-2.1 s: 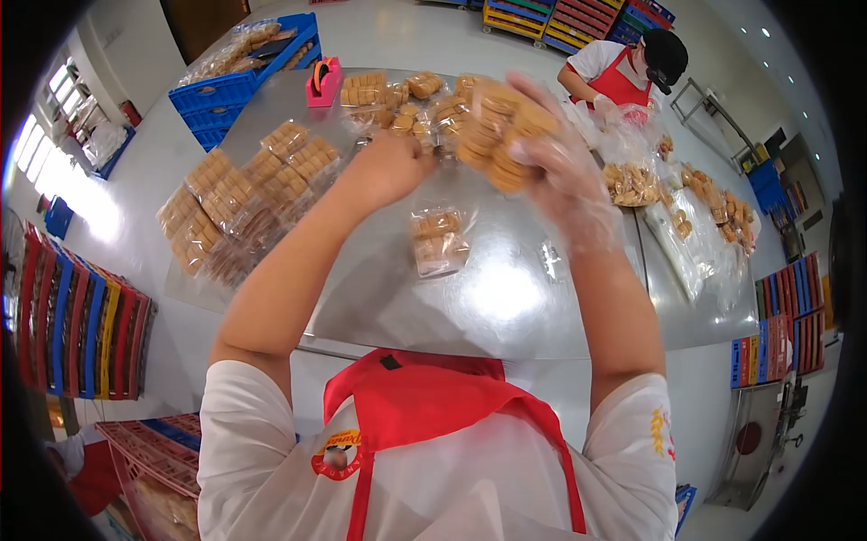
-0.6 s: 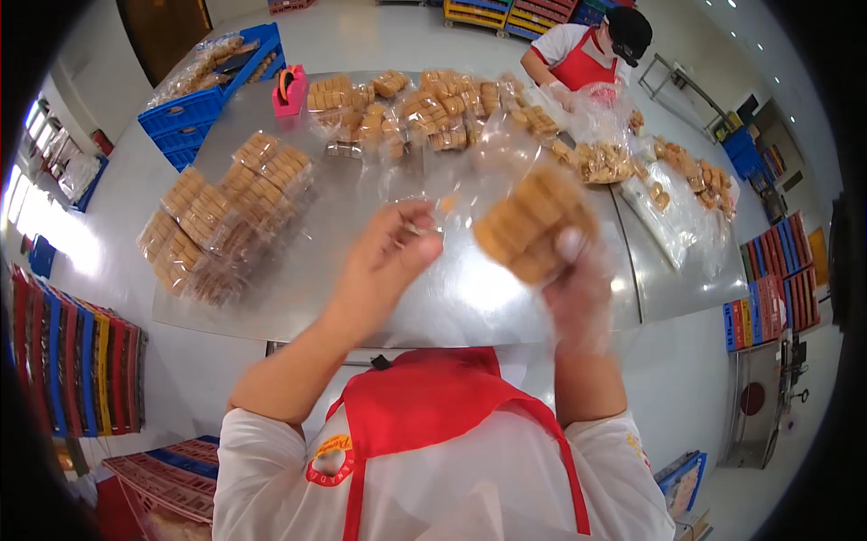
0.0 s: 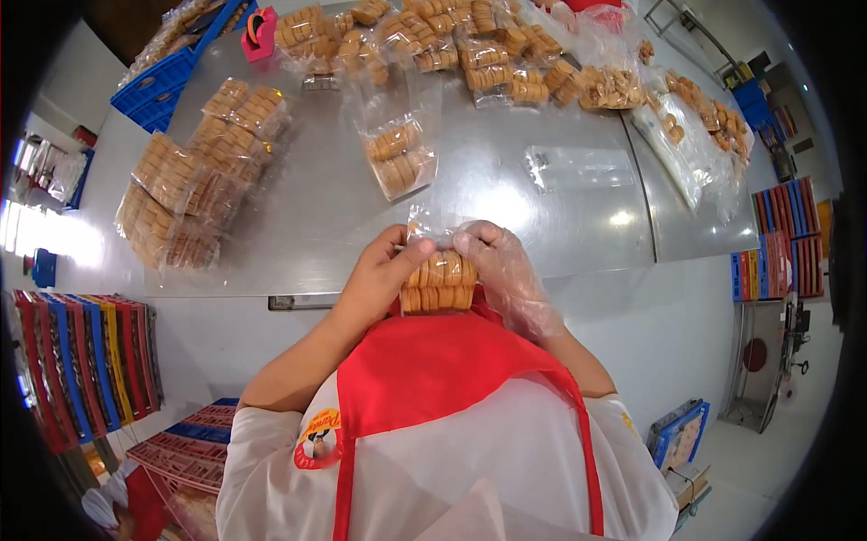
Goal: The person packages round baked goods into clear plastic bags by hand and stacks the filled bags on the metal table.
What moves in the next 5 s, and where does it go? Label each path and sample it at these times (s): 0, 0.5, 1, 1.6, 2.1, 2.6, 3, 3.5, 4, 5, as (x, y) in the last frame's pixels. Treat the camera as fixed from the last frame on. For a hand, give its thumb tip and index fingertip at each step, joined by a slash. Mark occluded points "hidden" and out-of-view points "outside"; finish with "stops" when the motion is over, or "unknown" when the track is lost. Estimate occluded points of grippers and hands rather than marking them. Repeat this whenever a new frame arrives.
small wrapped pack of round cookies: (438, 281) (429, 293) (419, 298) (422, 294) (433, 296) (425, 286) (465, 245) (539, 207) (372, 40) (461, 170)
long clear bag containing cookies: (396, 146) (396, 146) (396, 146) (396, 146) (396, 146) (396, 146) (396, 146) (396, 146) (396, 146) (459, 147)
left hand: (422, 240)/(422, 247) (406, 246)/(414, 252) (388, 265)/(387, 275) (387, 279)/(406, 276) (433, 330)/(414, 285) (418, 314)/(406, 291) (447, 253)/(459, 271) (360, 78)/(344, 48) (350, 95)/(367, 73) (450, 251)/(487, 217)
right hand: (457, 238)/(451, 245) (434, 250)/(427, 258) (418, 256)/(421, 269) (437, 284)/(429, 271) (447, 294)/(434, 284) (458, 300)/(421, 269) (477, 247)/(465, 208) (547, 237)/(554, 148) (360, 45)/(324, 5) (438, 180)/(437, 143)

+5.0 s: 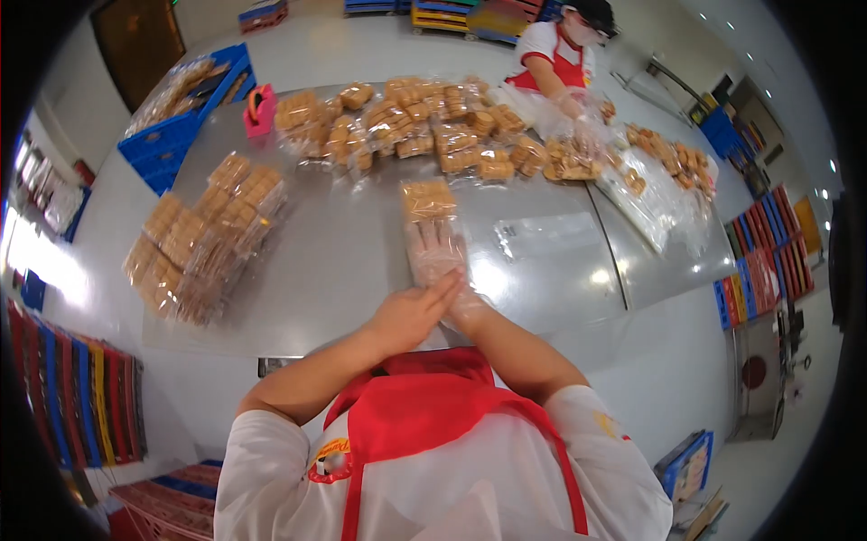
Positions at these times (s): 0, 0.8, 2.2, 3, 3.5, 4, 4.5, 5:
small wrapped pack of round cookies: (496, 165) (494, 162) (510, 227) (399, 361) (397, 372) (397, 376) (415, 368) (423, 375)
left hand: (428, 318)/(459, 286) (350, 283)/(337, 255) (373, 283)/(368, 270) (365, 324)/(363, 328) (366, 338)/(363, 343) (363, 345)/(376, 350) (398, 346)/(401, 329) (405, 338)/(410, 340)
right hand: (416, 257)/(414, 225) (497, 174)/(499, 156) (561, 217)/(513, 190) (402, 317)/(402, 324) (395, 326)/(396, 335) (400, 335)/(396, 345) (433, 334)/(417, 344) (447, 339)/(437, 339)

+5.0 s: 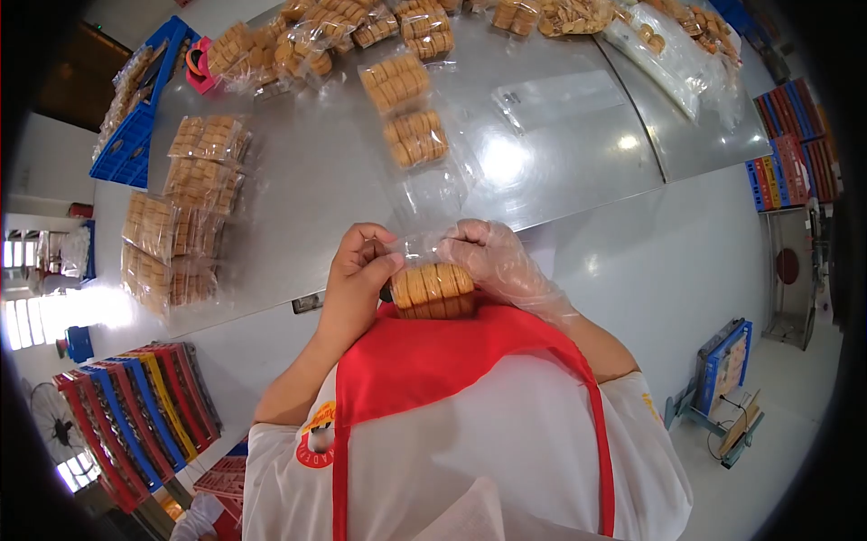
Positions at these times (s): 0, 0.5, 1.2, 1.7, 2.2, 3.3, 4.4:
long clear bag containing cookies: (408, 116) (408, 116) (408, 116) (409, 114) (428, 123) (453, 147) (408, 157)
small wrapped pack of round cookies: (432, 289) (429, 295) (511, 222) (480, 245) (511, 202) (488, 174) (382, 120)
left hand: (394, 255)/(400, 257) (417, 296)/(408, 270) (484, 222)/(481, 231) (447, 209)/(462, 185) (469, 200)/(499, 164) (520, 234)/(528, 206) (324, 75)/(319, 41)
right hand: (446, 246)/(435, 248) (441, 261)/(435, 261) (532, 214)/(508, 187) (493, 247)/(465, 223) (513, 200)/(500, 178) (523, 197)/(501, 174) (327, 59)/(390, 61)

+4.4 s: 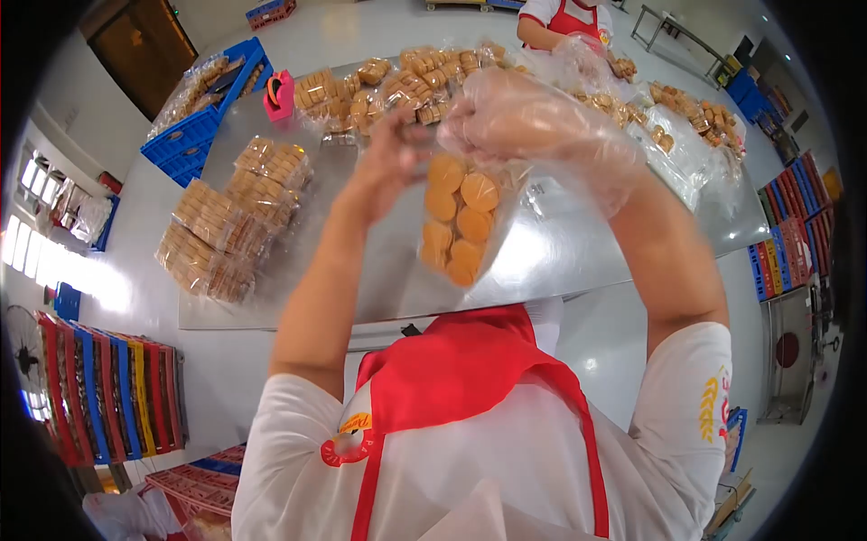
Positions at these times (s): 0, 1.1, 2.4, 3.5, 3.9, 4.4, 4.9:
long clear bag containing cookies: (461, 216) (388, 260) (233, 172) stops
empty clear plastic bag: hidden hidden (511, 180) (594, 173) (538, 187) (430, 241) (400, 232)
left hand: (420, 140)/(409, 112) (386, 292)/(391, 201) (305, 269)/(303, 262) (549, 201)/(544, 197) (493, 178)/(494, 181) (390, 205)/(389, 198) (373, 197)/(383, 221)
right hand: (441, 131)/(474, 143) (412, 239)/(424, 253) (352, 226)/(358, 238) (624, 199)/(619, 215) (558, 218)/(547, 221) (442, 230)/(443, 233) (404, 237)/(410, 247)

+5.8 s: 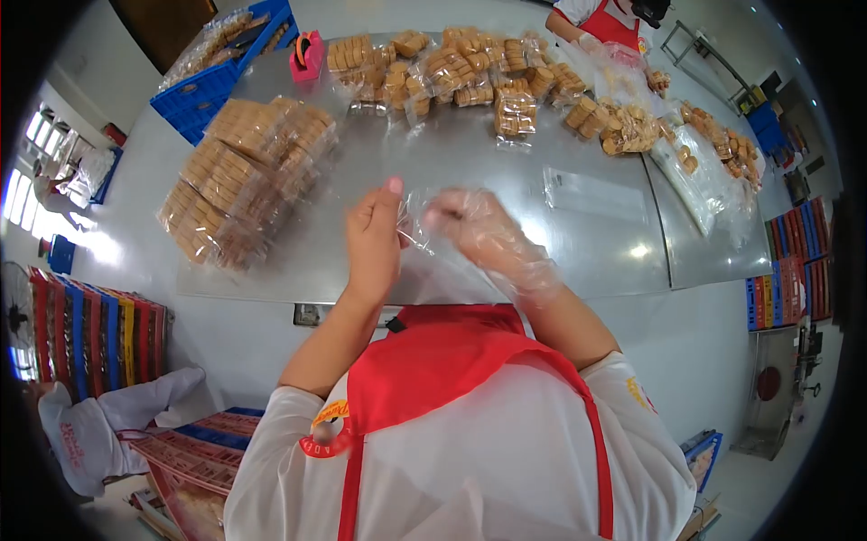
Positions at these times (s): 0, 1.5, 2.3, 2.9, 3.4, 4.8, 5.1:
empty clear plastic bag: (423, 237) (515, 265) (430, 227) (436, 230) (423, 228) (434, 242) (456, 231)
left hand: (392, 183)/(399, 214) (454, 249)/(457, 260) (472, 255)/(467, 252) (483, 252)/(466, 251) (475, 246)/(468, 249) (450, 249)/(448, 245) (441, 232)/(450, 220)
right hand: (424, 237)/(431, 239) (625, 464)/(580, 463) (481, 237)/(468, 236) (486, 237)/(471, 237) (490, 236)/(475, 236) (475, 253)/(476, 250) (489, 247)/(490, 239)

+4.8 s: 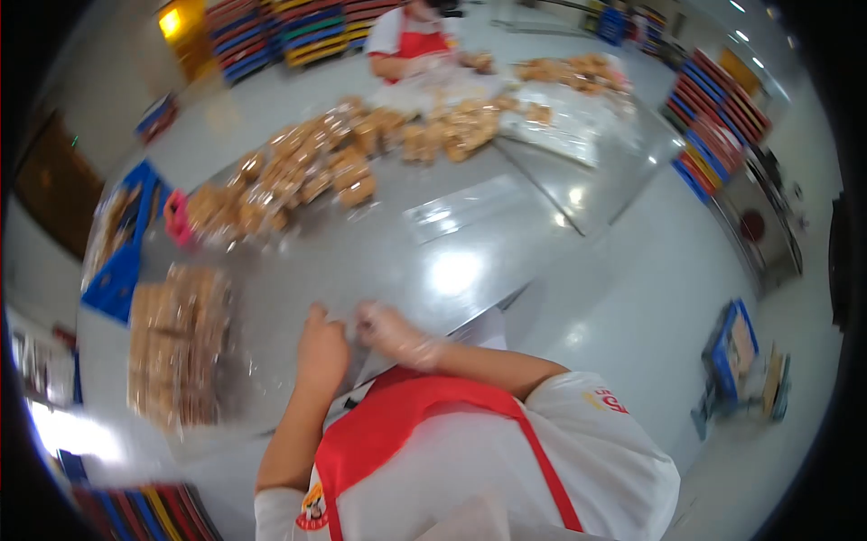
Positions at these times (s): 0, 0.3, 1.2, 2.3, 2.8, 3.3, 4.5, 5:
empty clear plastic bag: (298, 345) (308, 325) (363, 320) (392, 306) (343, 325) (324, 338) (386, 331) (342, 326)
left hand: (339, 335)/(338, 331) (324, 325)/(327, 311) (320, 313)/(323, 298) (367, 316)/(377, 274) (265, 286)/(266, 282) (253, 315)/(257, 320) (315, 300)/(321, 305) (285, 321)/(279, 306)
right hand: (362, 326)/(362, 323) (374, 314)/(372, 307) (340, 315)/(332, 302) (352, 297)/(341, 294) (312, 349)/(279, 299) (392, 367)/(342, 328) (368, 369)/(329, 324) (359, 340)/(337, 318)

